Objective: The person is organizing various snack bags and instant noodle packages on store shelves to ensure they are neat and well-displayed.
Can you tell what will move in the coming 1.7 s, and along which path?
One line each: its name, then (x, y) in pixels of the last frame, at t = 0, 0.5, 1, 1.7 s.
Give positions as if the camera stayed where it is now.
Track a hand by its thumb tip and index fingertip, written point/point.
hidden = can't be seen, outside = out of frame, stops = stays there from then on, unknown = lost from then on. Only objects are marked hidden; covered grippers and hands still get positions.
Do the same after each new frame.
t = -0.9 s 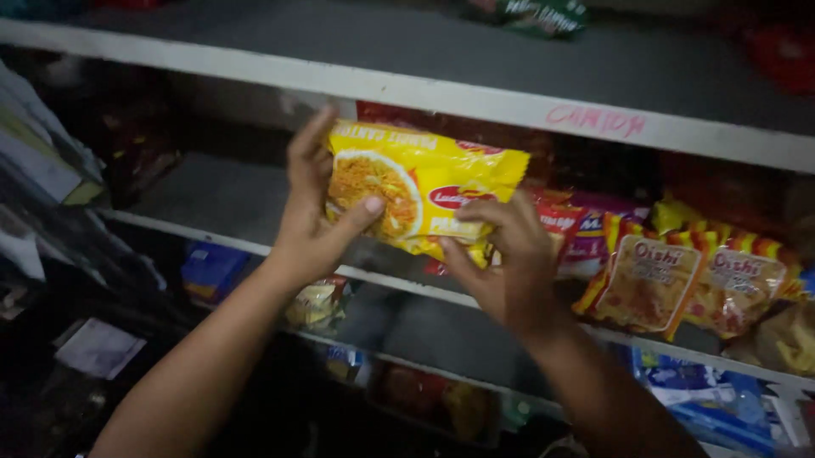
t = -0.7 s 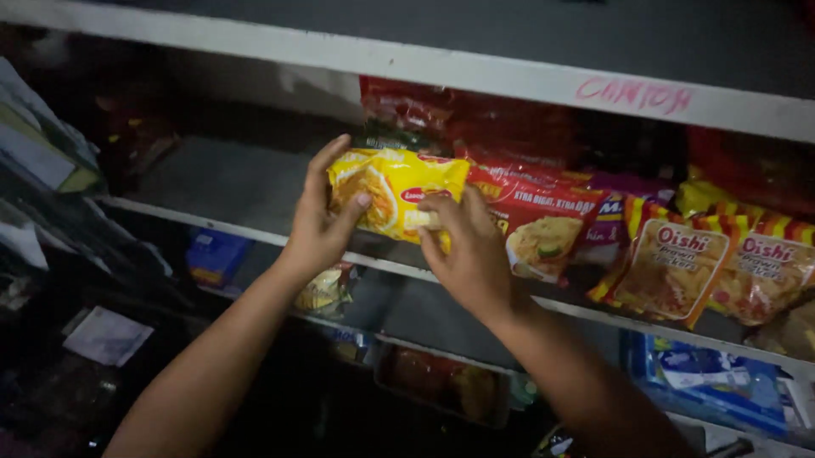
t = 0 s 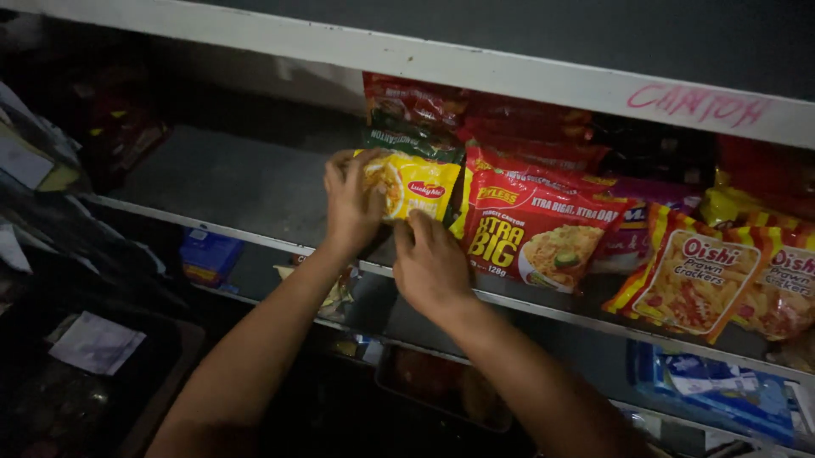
yellow instant noodle packet: (407, 191) (424, 200) stops
left hand: (378, 189)/(374, 152) (466, 143)/(486, 108) outside outside
right hand: (401, 257)/(399, 221) (476, 186)/(486, 171) outside outside

